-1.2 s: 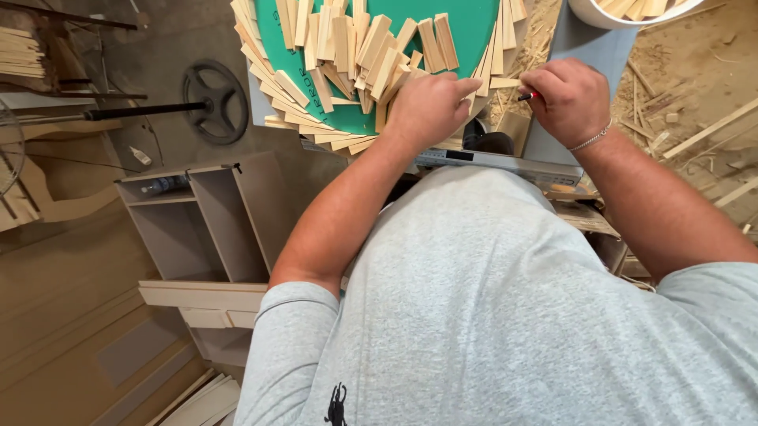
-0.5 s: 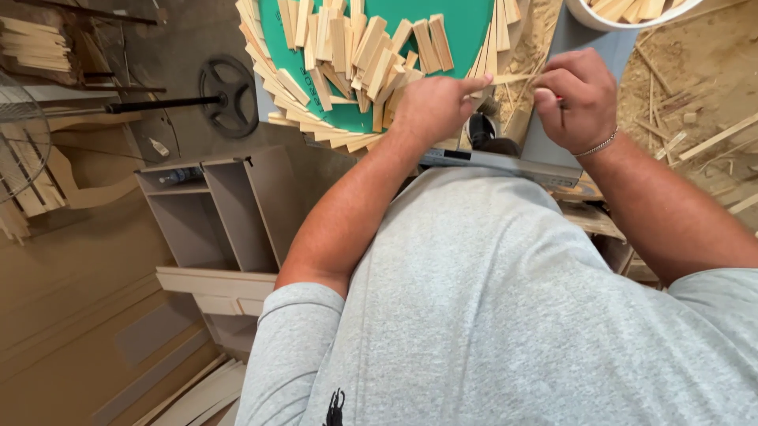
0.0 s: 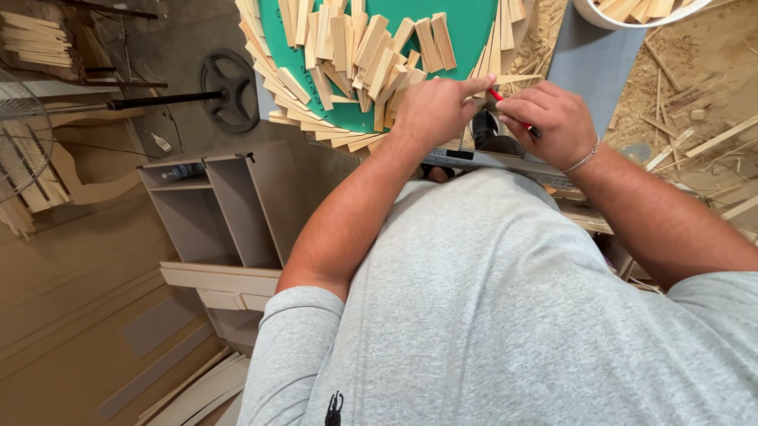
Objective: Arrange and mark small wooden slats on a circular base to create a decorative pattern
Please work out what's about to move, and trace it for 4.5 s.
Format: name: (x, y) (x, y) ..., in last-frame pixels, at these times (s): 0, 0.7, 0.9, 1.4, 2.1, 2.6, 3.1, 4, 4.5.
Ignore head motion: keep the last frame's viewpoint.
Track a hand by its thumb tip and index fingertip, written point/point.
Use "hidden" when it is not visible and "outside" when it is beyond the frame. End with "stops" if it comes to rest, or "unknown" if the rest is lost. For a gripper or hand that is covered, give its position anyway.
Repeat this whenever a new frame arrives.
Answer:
round green mirror with wooden slat rim: (379, 40) (379, 40) (379, 40) (379, 40) (379, 40) (379, 40) (379, 40) (388, 4) (380, 8)
small wooden slat: (514, 78) (532, 68) (525, 57) (526, 49) (531, 49) (524, 49) (525, 50) (535, 5) (523, 70)
red pencil: (514, 112) (558, 79) (549, 67) (549, 62) (533, 83) (538, 53) (550, 62) (564, 13) (533, 101)
left hand: (469, 102)/(490, 81) (471, 79)/(486, 46) (472, 74)/(489, 44) (486, 78)/(510, 53) (485, 75)/(505, 56) (491, 75)/(509, 51) (514, 74)/(477, 59) (280, 84)/(261, 90) (251, 32)/(264, 49)
right hand: (499, 115)/(499, 110) (551, 67)/(547, 62) (550, 64)/(539, 48) (536, 51)/(548, 19) (516, 84)/(520, 81) (539, 49)/(532, 37) (550, 53)/(541, 47) (545, 9)/(543, 12) (521, 84)/(528, 85)

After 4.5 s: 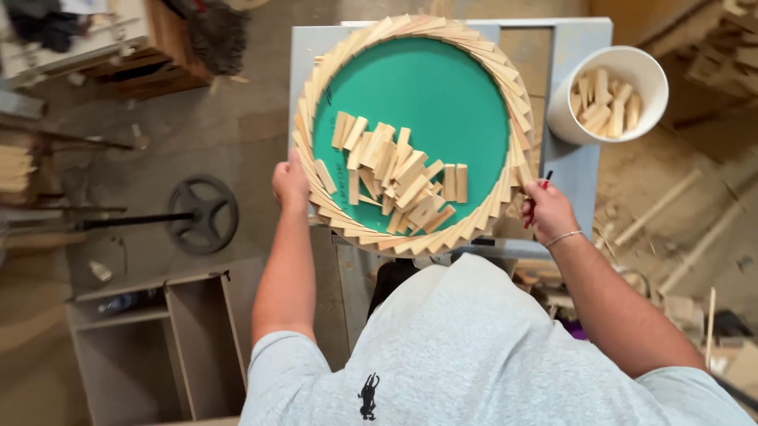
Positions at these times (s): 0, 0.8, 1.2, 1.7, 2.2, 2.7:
round green mirror with wooden slat rim: (413, 134) (392, 160) stops
small wooden slat: (525, 175) (505, 182) (490, 235) (467, 234) stops
red pencil: (538, 196) (514, 210) (512, 247) (478, 246) (474, 242) (465, 262)
left hand: (295, 151)/(299, 165) (286, 125)/(290, 143) (293, 116)/(283, 107) (449, 249)/(453, 238) (457, 226)/(452, 229) (448, 216)/(454, 216)
right hand: (527, 185)/(530, 186) (506, 193)/(503, 194) (497, 243)/(498, 244) (472, 236)/(480, 241) (466, 241)/(482, 243) (463, 265)/(460, 260)

